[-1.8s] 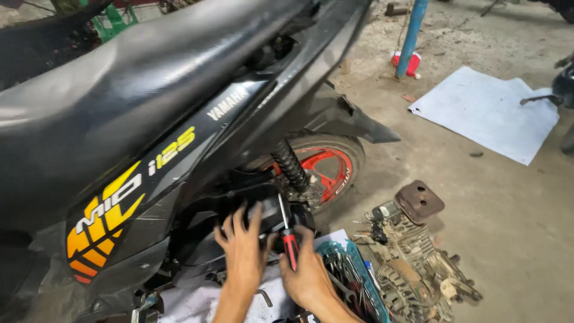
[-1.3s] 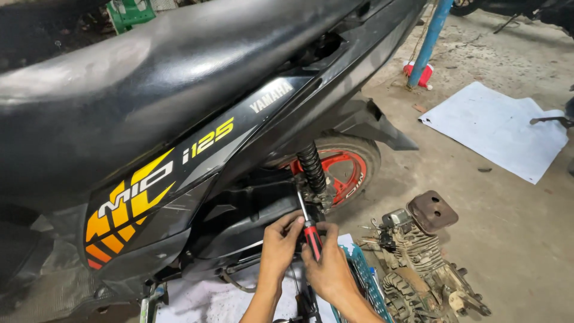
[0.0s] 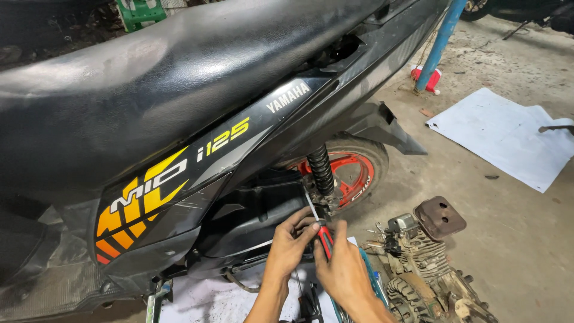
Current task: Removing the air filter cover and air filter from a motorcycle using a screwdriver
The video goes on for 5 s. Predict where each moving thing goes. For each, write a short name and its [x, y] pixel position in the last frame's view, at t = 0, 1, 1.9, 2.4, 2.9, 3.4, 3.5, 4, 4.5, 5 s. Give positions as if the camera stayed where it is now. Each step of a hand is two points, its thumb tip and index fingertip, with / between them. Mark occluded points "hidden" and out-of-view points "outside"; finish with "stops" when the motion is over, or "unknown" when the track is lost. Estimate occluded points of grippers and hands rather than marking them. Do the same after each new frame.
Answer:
left hand: [316, 229]/[315, 209] [311, 229]/[315, 221] [311, 228]/[314, 219] [312, 221]/[316, 213] [313, 221]/[319, 212] [302, 224]/[314, 218] [288, 229]/[306, 236] [255, 223]/[278, 223] stops
right hand: [319, 247]/[332, 228] [313, 240]/[325, 228] [316, 234]/[328, 222] [313, 227]/[326, 219] [319, 225]/[324, 219] [319, 242]/[322, 211] [315, 241]/[323, 214] [313, 239]/[317, 213] [309, 230]/[313, 210] [313, 224]/[305, 200]

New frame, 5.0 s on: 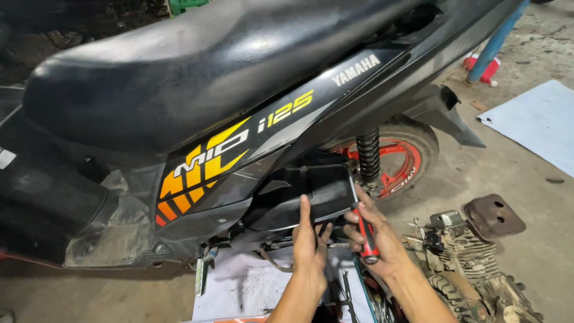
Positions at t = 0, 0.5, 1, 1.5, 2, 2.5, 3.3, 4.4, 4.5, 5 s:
left hand: [302, 203]/[321, 205] [303, 202]/[321, 206] [302, 205]/[321, 207] [302, 203]/[322, 205] [362, 243]/[370, 246] [368, 246]/[381, 245] [374, 252]/[378, 247] [372, 253]/[371, 244] stops
right hand: [361, 208]/[352, 183] [362, 204]/[356, 182] [356, 210]/[357, 187] [371, 206]/[355, 195] [359, 205]/[353, 203] [369, 221]/[360, 221] [357, 220]/[357, 216] [352, 221]/[359, 215] [355, 213]/[354, 215] [355, 208]/[352, 218]

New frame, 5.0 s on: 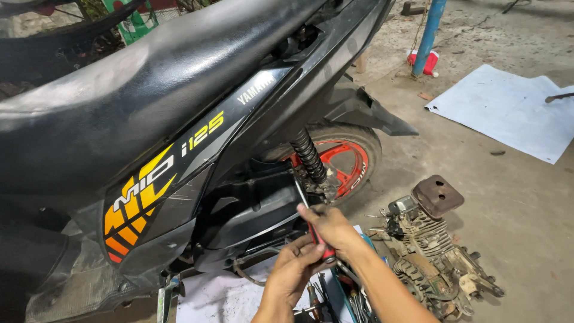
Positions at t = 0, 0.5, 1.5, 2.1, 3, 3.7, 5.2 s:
red and black screwdriver: [309, 218] [312, 219] [310, 220] [276, 229] [263, 230] stops
left hand: [321, 247]/[325, 238] [320, 252]/[324, 239] [321, 253]/[319, 239] [283, 256]/[292, 247] [264, 257]/[274, 248] [264, 253]/[274, 254] [265, 256]/[278, 249]
right hand: [302, 208]/[305, 218] [305, 209]/[306, 216] [302, 216]/[313, 214] [280, 233]/[276, 231] [265, 234]/[260, 234] [263, 220]/[244, 235] [265, 231]/[254, 234]

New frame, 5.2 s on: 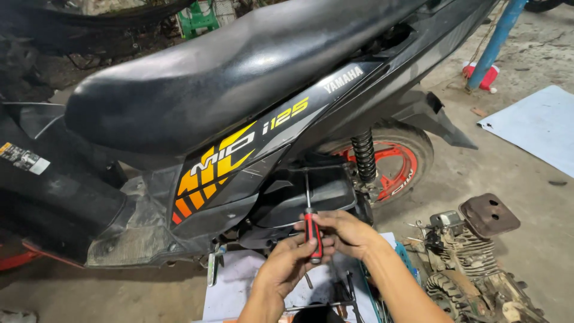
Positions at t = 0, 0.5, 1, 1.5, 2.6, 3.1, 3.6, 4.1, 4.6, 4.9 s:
red and black screwdriver: [310, 216] [323, 218] [316, 213] [311, 216] [316, 214] [318, 220] [317, 218] [319, 217] [318, 218] [312, 226]
left hand: [314, 242]/[325, 238] [311, 232]/[311, 231] [317, 251]/[331, 244] [314, 247]/[325, 241] [323, 249]/[328, 244] [324, 253]/[331, 246] [324, 250]/[332, 245] [329, 249]/[326, 242] [323, 246]/[331, 244] [314, 250]/[324, 255]
right hand: [316, 219]/[303, 220] [318, 211]/[308, 216] [325, 213]/[313, 214] [319, 224]/[308, 226] [325, 212]/[308, 216] [323, 221]/[316, 221] [322, 218]/[317, 221] [315, 214]/[314, 218] [316, 211]/[306, 217] [314, 237]/[308, 229]

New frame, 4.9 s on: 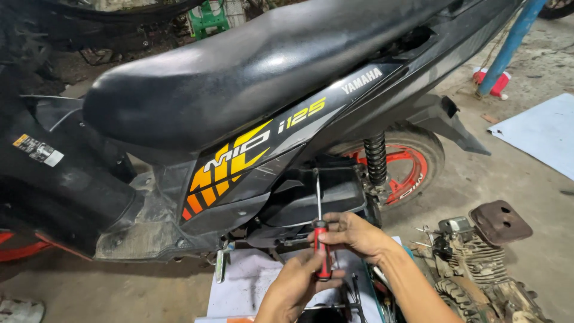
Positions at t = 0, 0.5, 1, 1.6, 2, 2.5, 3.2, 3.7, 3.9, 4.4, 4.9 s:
red and black screwdriver: [320, 227] [299, 216] [298, 218] [298, 217] [293, 211] [290, 213] [296, 211] [289, 216] [299, 216] [292, 216] [293, 216]
left hand: [322, 251]/[331, 256] [299, 250]/[300, 240] [299, 248]/[300, 241] [298, 248]/[298, 240] [287, 237]/[300, 238] [275, 230]/[302, 236] [304, 247]/[301, 244] [276, 231]/[302, 250] [290, 238]/[306, 249] [299, 253]/[312, 276] [297, 253]/[309, 267]
right hand: [322, 238]/[315, 229] [300, 218]/[296, 209] [298, 217]/[297, 208] [298, 216]/[297, 207] [299, 206]/[283, 211] [297, 211]/[284, 211] [285, 222]/[292, 222] [288, 221]/[281, 230] [288, 215]/[295, 243] [287, 223]/[283, 233] [287, 224]/[286, 237]

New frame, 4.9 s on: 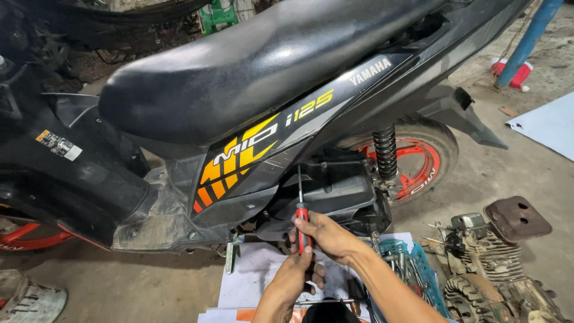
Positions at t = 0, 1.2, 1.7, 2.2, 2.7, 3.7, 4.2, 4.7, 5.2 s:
left hand: [306, 248]/[318, 262] [307, 243]/[306, 242] [308, 241]/[311, 239] [304, 238]/[318, 244] [289, 232]/[311, 239] [285, 231]/[316, 238] [288, 233]/[307, 240] [290, 234]/[310, 237] [298, 232]/[318, 247]
right hand: [296, 219]/[295, 233] [298, 207]/[297, 210] [303, 200]/[293, 215] [304, 206]/[291, 214] [307, 218]/[291, 216] [304, 211]/[296, 208] [301, 216]/[300, 211] [309, 216]/[298, 220] [306, 223]/[299, 225]

